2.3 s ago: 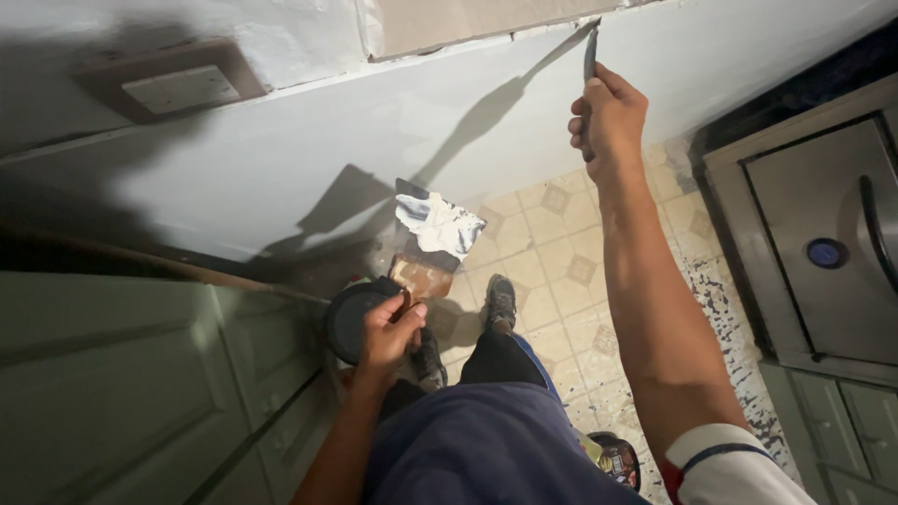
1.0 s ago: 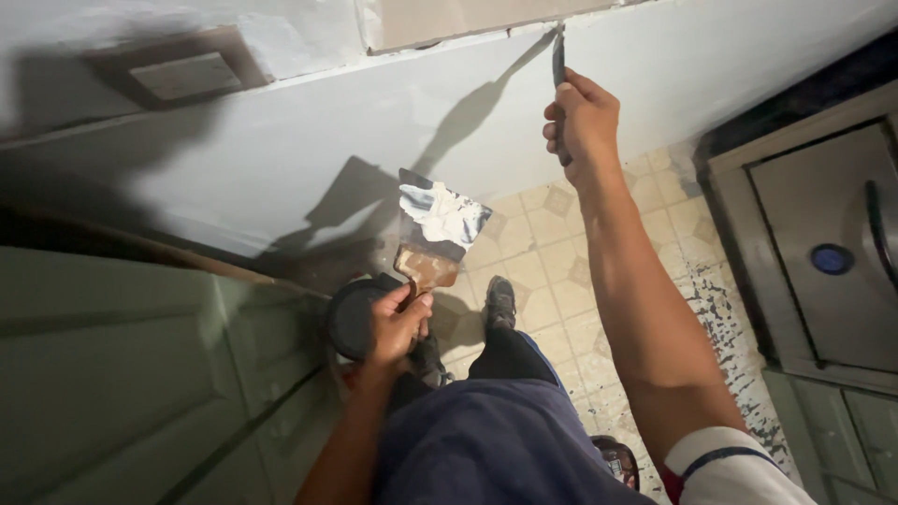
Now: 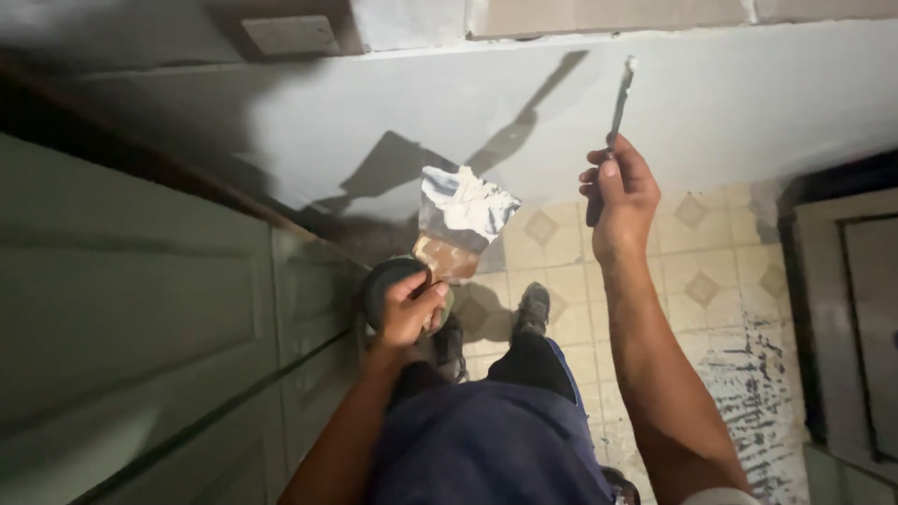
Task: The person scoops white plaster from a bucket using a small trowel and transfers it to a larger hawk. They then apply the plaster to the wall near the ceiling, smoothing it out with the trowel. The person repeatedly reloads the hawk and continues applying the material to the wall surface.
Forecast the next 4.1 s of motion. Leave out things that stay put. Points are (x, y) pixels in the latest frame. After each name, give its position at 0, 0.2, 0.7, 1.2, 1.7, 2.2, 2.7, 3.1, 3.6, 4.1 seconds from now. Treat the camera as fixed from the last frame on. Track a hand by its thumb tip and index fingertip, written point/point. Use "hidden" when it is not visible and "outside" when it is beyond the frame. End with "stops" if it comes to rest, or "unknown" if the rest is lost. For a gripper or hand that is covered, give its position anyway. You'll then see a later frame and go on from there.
wide putty knife with wooden handle: (452, 244) (424, 263) (401, 268) (441, 219) (459, 229) (506, 222) (437, 252) (388, 274) (374, 271) (380, 259)
narrow putty knife with dark handle: (613, 133) (605, 121) (594, 101) (540, 241) (542, 242) (579, 222) (528, 168) (475, 118) (476, 105) (482, 119)
left hand: (443, 289)/(439, 277) (421, 305)/(407, 292) (398, 312)/(385, 302) (431, 274)/(422, 260) (448, 280)/(449, 259) (498, 280)/(495, 259) (437, 297)/(429, 286) (389, 323)/(379, 314) (375, 318)/(367, 310) (379, 302)/(365, 297)
right hand: (607, 161)/(614, 139) (589, 142)/(616, 122) (582, 117)/(604, 104) (558, 245)/(544, 245) (560, 235)/(541, 243) (594, 212)/(577, 234) (525, 191)/(510, 164) (466, 138)/(479, 119) (470, 122)/(483, 105) (475, 137)/(487, 117)

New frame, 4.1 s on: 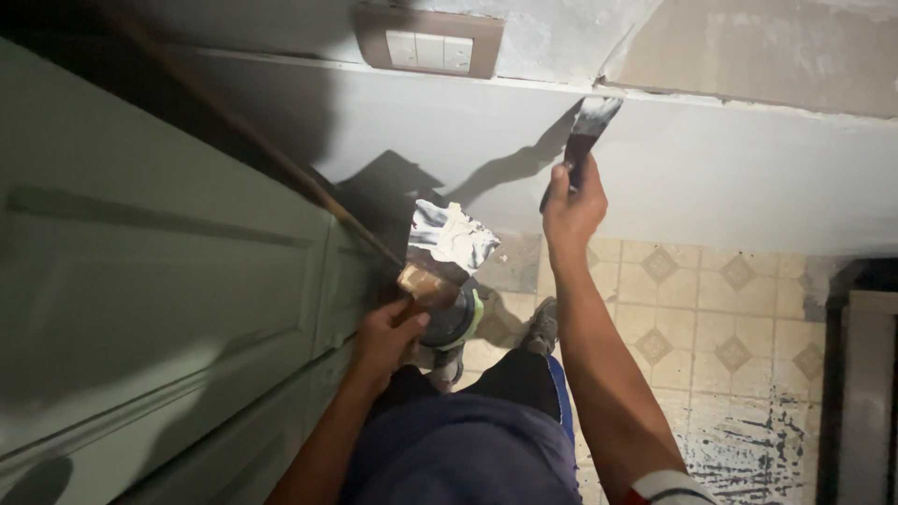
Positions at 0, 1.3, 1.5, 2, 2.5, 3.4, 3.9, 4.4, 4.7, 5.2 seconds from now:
wide putty knife with wooden handle: (436, 271) (509, 262) (523, 262) (462, 266) (453, 265) (493, 234) (522, 254) (529, 253) (499, 261) (458, 270)
narrow putty knife with dark handle: (575, 154) (594, 285) (614, 269) (607, 165) (607, 150) (586, 278) (601, 299) (616, 293) (649, 213) (650, 153)
left hand: (430, 316)/(412, 305) (481, 307)/(486, 297) (495, 308)/(500, 293) (451, 312)/(444, 299) (441, 312)/(435, 302) (468, 284)/(462, 267) (491, 301)/(486, 272) (491, 300)/(493, 275) (477, 307)/(469, 286) (444, 318)/(433, 298)
right hand: (564, 171)/(581, 153) (613, 283)/(582, 276) (636, 274)/(597, 256) (591, 182)/(626, 162) (590, 160)/(624, 144) (598, 281)/(587, 264) (618, 299)/(594, 284) (640, 289)/(610, 278) (642, 239)/(650, 210) (644, 168)/(671, 149)

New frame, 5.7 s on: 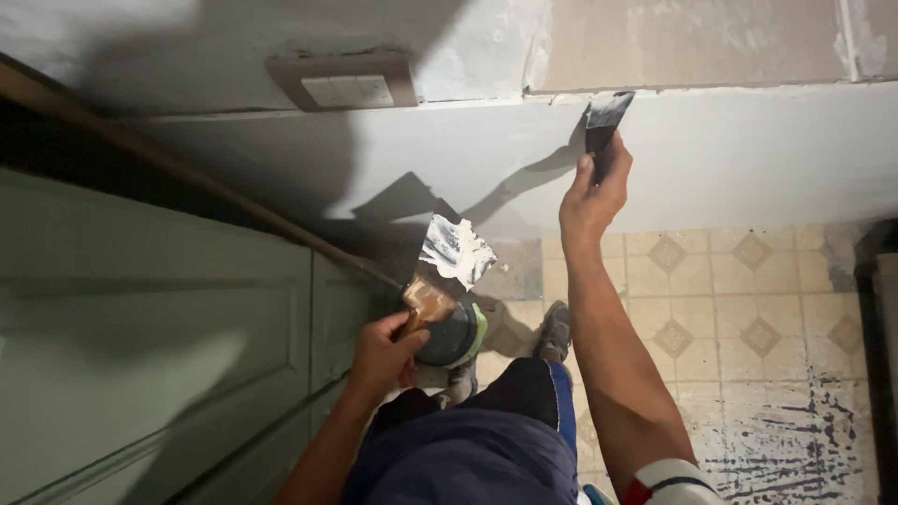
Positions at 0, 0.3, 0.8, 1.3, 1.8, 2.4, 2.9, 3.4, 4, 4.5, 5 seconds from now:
wide putty knife with wooden handle: (439, 285) (446, 283) (465, 258) (486, 263) (481, 262) (490, 271) (465, 286) (468, 287) (471, 287) (486, 259) (515, 266)
narrow putty knife with dark handle: (599, 144) (604, 153) (555, 304) (563, 302) (542, 292) (641, 184) (628, 155) (628, 157) (659, 149) (609, 277) (608, 309)
left hand: (426, 333)/(418, 314) (432, 331)/(427, 312) (448, 306)/(439, 282) (459, 310)/(454, 283) (455, 310)/(453, 285) (466, 318)/(464, 303) (447, 332)/(447, 322) (453, 328)/(451, 321) (452, 333)/(450, 329) (468, 304)/(462, 288) (488, 313)/(490, 294)
right hand: (593, 155)/(617, 136) (597, 166)/(620, 145) (573, 299)/(553, 287) (574, 296)/(552, 288) (560, 286)/(537, 282) (633, 206)/(646, 176) (625, 172)/(648, 150) (624, 172)/(647, 151) (652, 169)/(680, 149) (610, 276)/(611, 261) (618, 306)/(595, 293)

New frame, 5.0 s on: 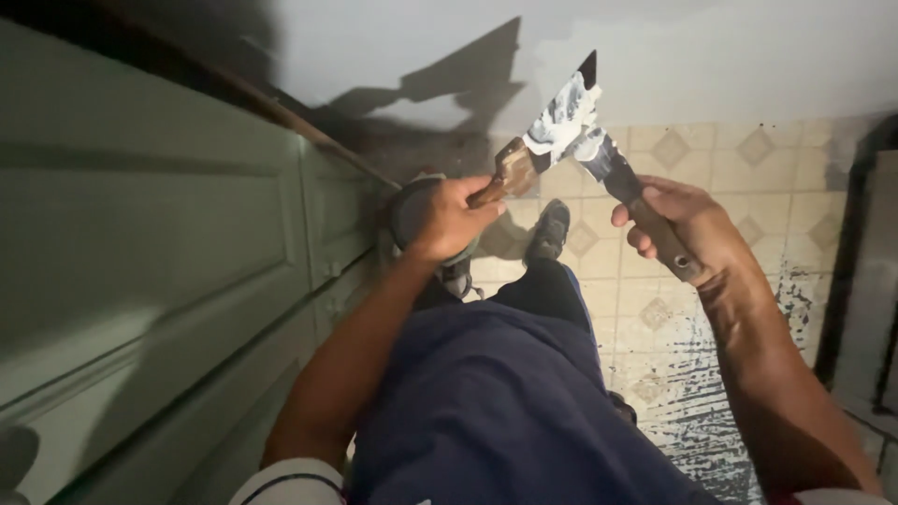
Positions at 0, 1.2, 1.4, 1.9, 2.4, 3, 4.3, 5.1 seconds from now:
wide putty knife with wooden handle: (532, 154) (469, 178) (456, 181) (465, 178) (483, 168) (479, 164) (618, 116) (634, 112)
narrow putty knife with dark handle: (633, 201) (734, 3) outside outside (728, 17) (715, 37) (718, 183) (746, 131)
left hand: (501, 207)/(501, 186) (451, 225)/(447, 211) (439, 230)/(432, 216) (448, 226)/(445, 215) (462, 217)/(463, 207) (461, 215)/(462, 200) (586, 175)/(574, 145) (603, 176)/(590, 145)
right hand: (647, 196)/(619, 184) (715, 30)/outside (714, 17)/outside (724, 10)/outside (716, 37)/(746, 16) (705, 60)/(737, 34) (739, 176)/(702, 166) (778, 109)/(716, 111)

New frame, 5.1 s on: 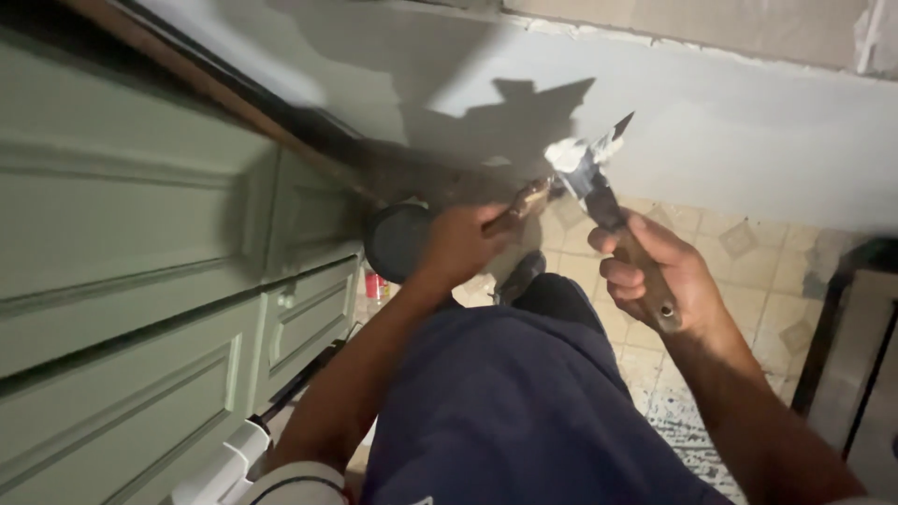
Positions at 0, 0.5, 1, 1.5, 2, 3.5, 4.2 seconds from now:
wide putty knife with wooden handle: (547, 189) (489, 200) (464, 216) (466, 211) (478, 208) (514, 184) (474, 221)
narrow putty knife with dark handle: (613, 227) outside outside outside outside (600, 240) outside
left hand: (510, 239)/(510, 210) (463, 253)/(462, 227) (445, 266)/(440, 239) (447, 260)/(438, 235) (458, 256)/(455, 240) (486, 252)/(482, 220) (460, 278)/(450, 250)
right hand: (634, 215)/(596, 205) outside outside outside outside (613, 240)/(583, 222) outside

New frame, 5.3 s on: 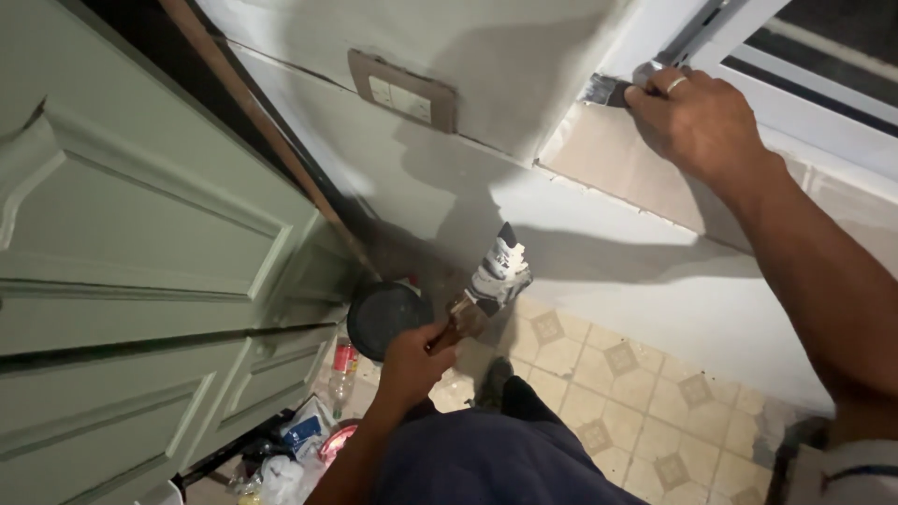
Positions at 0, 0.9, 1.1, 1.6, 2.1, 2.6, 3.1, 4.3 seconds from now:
wide putty knife with wooden handle: (480, 302) (486, 301) (484, 304) (481, 303) (470, 306) (480, 301) (500, 309) (431, 310)
narrow putty knife with dark handle: (623, 95) (649, 110) (629, 101) (656, 110) (619, 91) (651, 106) (785, 158) (599, 120)
left hand: (455, 353)/(454, 334) (463, 350)/(462, 330) (462, 352)/(456, 324) (459, 352)/(456, 333) (450, 354)/(444, 330) (459, 352)/(455, 328) (476, 356)/(472, 344) (405, 353)/(403, 323)
right hand: (650, 109)/(637, 100) (668, 116)/(680, 121) (661, 132)/(640, 101) (711, 135)/(667, 109) (643, 97)/(637, 90) (680, 125)/(673, 115) (836, 188)/(795, 154) (613, 135)/(584, 137)

